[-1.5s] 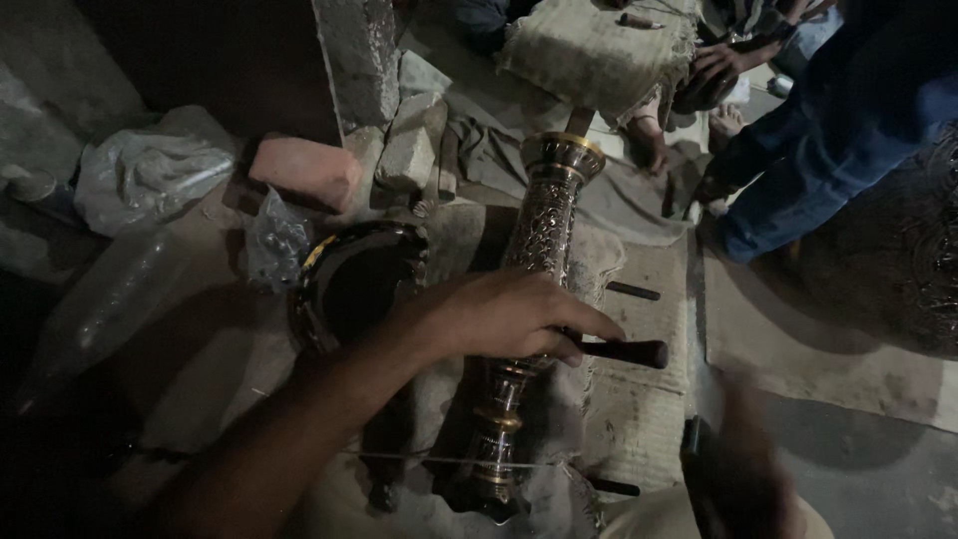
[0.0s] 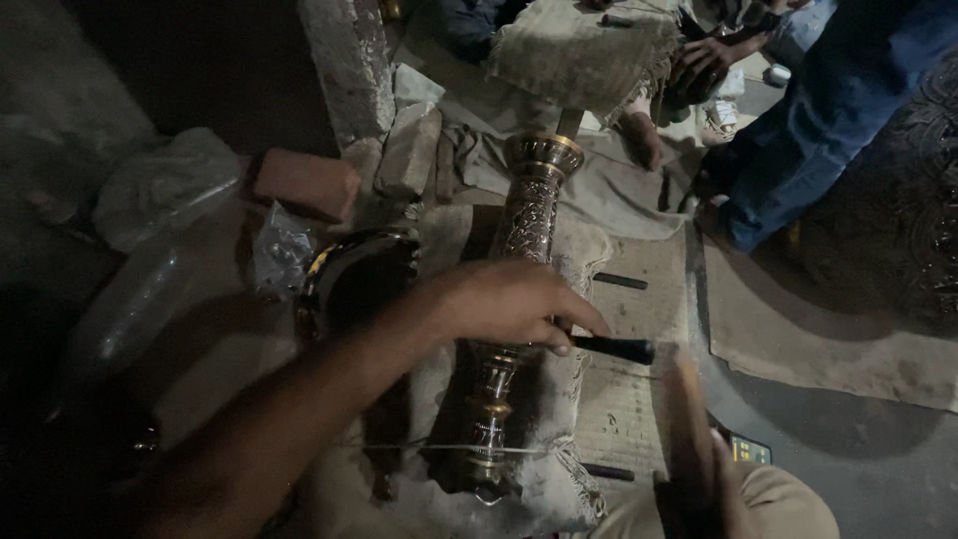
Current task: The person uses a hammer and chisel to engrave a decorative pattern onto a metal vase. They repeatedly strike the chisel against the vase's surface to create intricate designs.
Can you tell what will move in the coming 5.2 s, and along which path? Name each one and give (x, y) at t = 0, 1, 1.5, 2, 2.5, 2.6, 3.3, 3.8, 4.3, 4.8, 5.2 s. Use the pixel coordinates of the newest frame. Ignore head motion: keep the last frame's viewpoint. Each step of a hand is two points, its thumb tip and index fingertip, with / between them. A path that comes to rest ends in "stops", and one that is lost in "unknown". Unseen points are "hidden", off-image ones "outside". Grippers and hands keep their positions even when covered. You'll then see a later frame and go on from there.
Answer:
dark metal chisel: (606, 346) (495, 294) (568, 337) (575, 336) (573, 339) (574, 337) (577, 341) (581, 340) (587, 350) stops
wooden mallet stick: (689, 434) (658, 393) (668, 383) (784, 458) (721, 410) (826, 467) (763, 439) (728, 422) (746, 476) (696, 422) (812, 478)
left hand: (568, 355)/(607, 339) (519, 326)/(516, 271) (540, 357)/(578, 325) (542, 356)/(576, 325) (539, 353)/(572, 328) (538, 354)/(573, 329) (539, 353)/(579, 335) (541, 349)/(581, 330) (545, 359)/(587, 342) stops
right hand: (653, 464)/(671, 419) (616, 477)/(656, 416) (642, 438)/(685, 390) (695, 457)/(741, 416) (720, 457)/(763, 393) (719, 450)/(761, 395) (717, 443)/(754, 401) (709, 444)/(745, 399) (690, 450)/(727, 406) (674, 464)/(710, 417) (687, 466)/(726, 421)

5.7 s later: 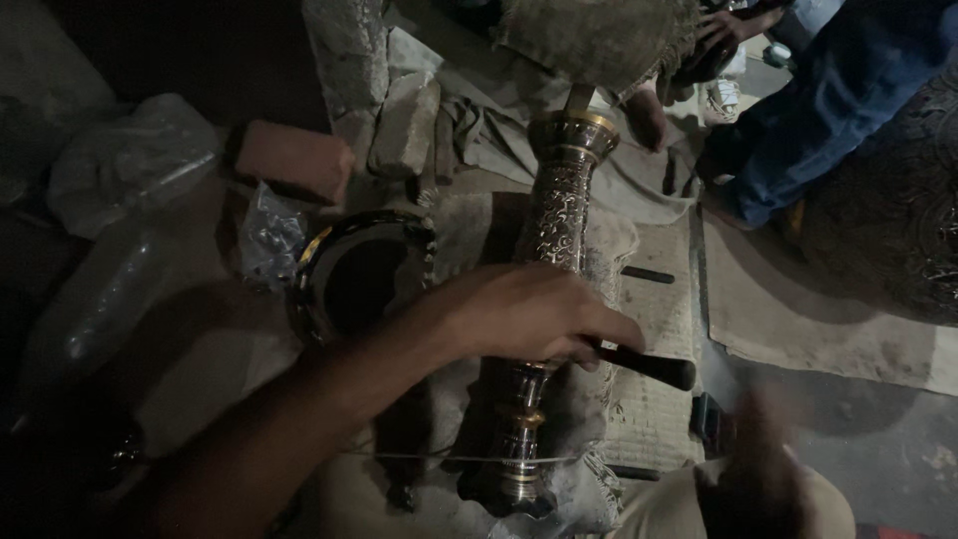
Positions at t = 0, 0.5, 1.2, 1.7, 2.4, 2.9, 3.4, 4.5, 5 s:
dark metal chisel: (641, 362) (641, 368) (651, 382) (646, 385) (520, 363) (565, 361) (565, 361) (568, 368) (560, 367)
wooden mallet stick: (760, 457) (740, 453) (766, 447) (805, 501) (703, 407) (893, 383) (669, 370) (775, 365) (684, 403)
left hand: (586, 362)/(638, 351) (584, 363)/(632, 354) (594, 372)/(647, 364) (600, 372)/(651, 366) (540, 387)/(541, 361) (561, 393)/(570, 356) (560, 395)/(565, 364) (554, 397)/(577, 354) (548, 398)/(574, 359)
right hand: (715, 468)/(757, 420) (719, 469)/(761, 419) (695, 480)/(735, 428) (718, 480)/(773, 437) (679, 488)/(713, 427) (749, 433)/(802, 373) (711, 437)/(736, 366) (725, 450)/(753, 385) (749, 457)/(767, 405)

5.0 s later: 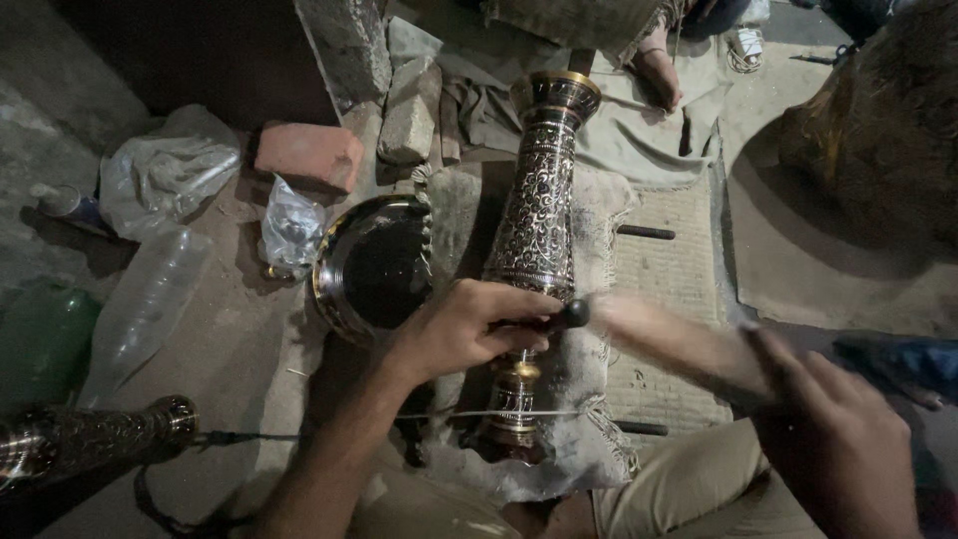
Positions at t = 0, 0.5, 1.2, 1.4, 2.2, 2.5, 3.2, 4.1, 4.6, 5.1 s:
dark metal chisel: (552, 317) (503, 318) (486, 303) (537, 307) (540, 305) (544, 303) (544, 308) (555, 320) (568, 314) (580, 310)
wooden mallet stick: (686, 349) (692, 419) (631, 326) (644, 313) (650, 294) (732, 276) (660, 299) (810, 339) (693, 345) (793, 339)
left hand: (542, 347)/(565, 308) (522, 336)/(531, 304) (520, 331)/(514, 296) (539, 337)/(546, 291) (547, 336)/(557, 285) (546, 334)/(558, 289) (541, 337)/(558, 293) (541, 347)/(565, 308) (557, 342)/(576, 297) (568, 342)/(585, 294)
right hand: (753, 397)/(768, 343) (695, 436)/(706, 385) (638, 400)/(633, 367) (654, 396)/(686, 323) (728, 376)/(726, 289) (705, 355)/(742, 327) (722, 366)/(720, 282) (739, 395)/(788, 326) (685, 423)/(719, 365) (695, 387)/(724, 365)

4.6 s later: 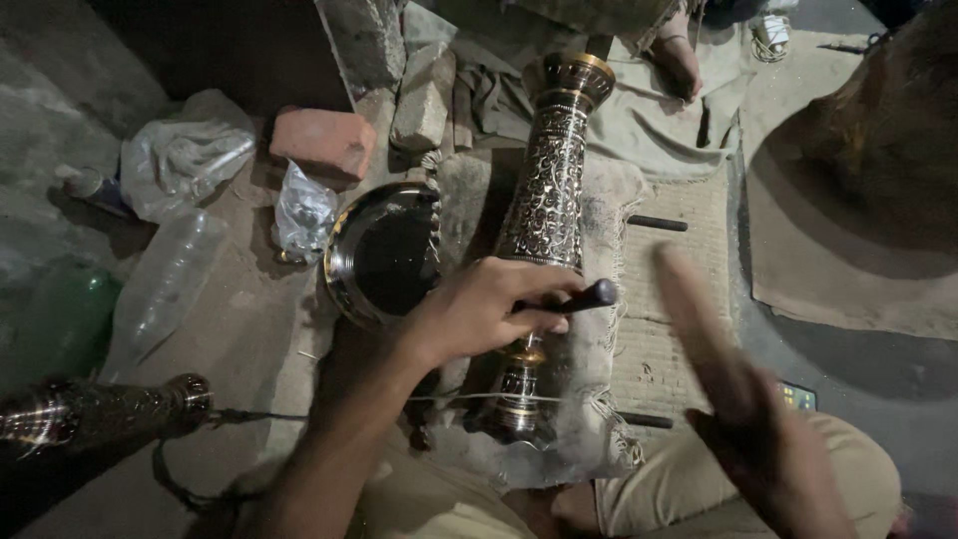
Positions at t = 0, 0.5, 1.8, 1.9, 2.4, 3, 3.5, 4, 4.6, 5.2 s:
dark metal chisel: (573, 301) (586, 297) (589, 304) (590, 303) (584, 304) (605, 330) (435, 340) (531, 288) (559, 295) (561, 295)
wooden mallet stick: (704, 337) (809, 333) (786, 314) (681, 316) (791, 356) (772, 421) (471, 497) (658, 303) (860, 305) (733, 268)
left hand: (562, 329)/(582, 284) (573, 329)/(592, 281) (567, 328)/(590, 291) (569, 326)/(591, 290) (565, 333)/(588, 289) (559, 336)/(605, 318) (478, 357)/(451, 328) (543, 324)/(546, 287) (557, 331)/(573, 278) (555, 328)/(573, 277)
right hand: (692, 417)/(730, 358) (704, 381)/(735, 359) (703, 374)/(730, 349) (714, 388)/(743, 335) (744, 423)/(783, 366) (706, 442)/(730, 415) (555, 471)/(540, 438) (637, 395)/(688, 326) (716, 366)/(773, 306) (705, 361)/(733, 278)

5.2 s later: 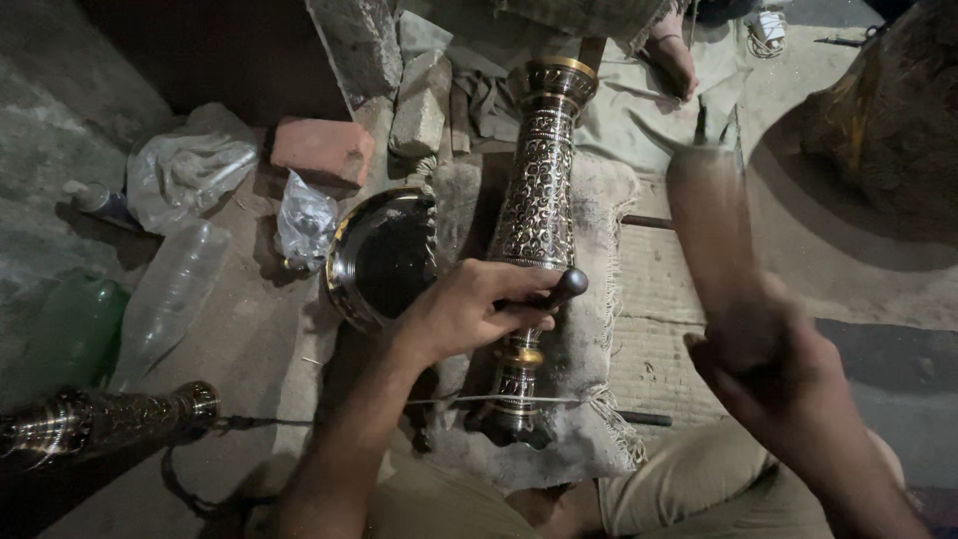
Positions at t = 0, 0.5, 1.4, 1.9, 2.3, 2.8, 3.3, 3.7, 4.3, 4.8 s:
dark metal chisel: (552, 293) (543, 299) (554, 300) (567, 313) (590, 304) (590, 299) (592, 302) (593, 302) (590, 306) (595, 320)
wooden mallet stick: (721, 262) (658, 302) (857, 327) (711, 352) (652, 335) (760, 340) (665, 327) (745, 368) (762, 372) (752, 404)
left hand: (547, 326)/(563, 276) (545, 325)/(566, 276) (543, 330)/(563, 288) (552, 336)/(583, 300) (574, 330)/(599, 285) (571, 326)/(598, 285) (575, 327)/(598, 286) (562, 327)/(596, 292) (559, 323)/(594, 297) (558, 333)/(603, 308)
right hand: (697, 356)/(721, 272) (713, 374)/(718, 298) (841, 352)/(811, 309) (752, 433)/(772, 352) (665, 412)/(695, 350) (698, 400)/(730, 350) (691, 398)/(725, 337) (700, 393)/(748, 352) (723, 396)/(740, 364) (739, 392)/(724, 364)

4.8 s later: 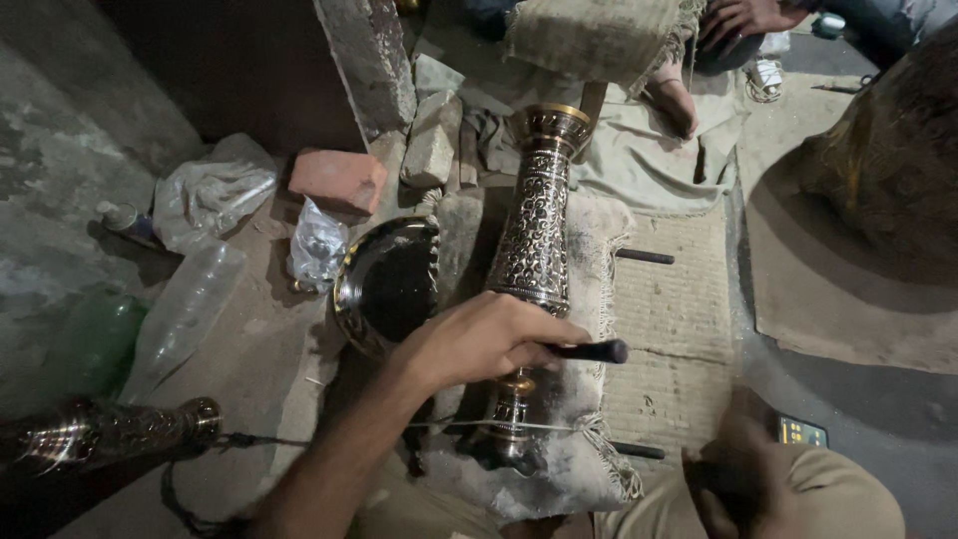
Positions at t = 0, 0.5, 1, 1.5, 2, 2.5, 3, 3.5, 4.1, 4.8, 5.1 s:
dark metal chisel: (584, 352) (453, 356) (484, 321) (559, 326) (558, 326) (558, 329) (562, 334) (562, 342) (583, 333) stops
wooden mallet stick: (744, 442) (564, 474) (590, 402) (723, 332) (740, 331) (662, 339) (730, 373) (695, 399) (677, 360) (725, 370) (717, 384)
left hand: (549, 363)/(591, 341) (494, 378)/(486, 340) (514, 354)/(506, 319) (551, 359)/(567, 311) (547, 355)/(568, 312) (547, 358)/(571, 312) (547, 361)/(574, 320) (544, 365)/(573, 334) (566, 359)/(591, 314) stops
right hand: (730, 429)/(717, 400) (584, 492)/(577, 445) (583, 481)/(602, 409) (689, 409)/(734, 342) (701, 415)/(727, 348) (693, 411)/(722, 336) (697, 428)/(721, 367) (790, 437)/(756, 402) (662, 438)/(699, 380) (686, 427)/(724, 372) (689, 434)/(720, 383)

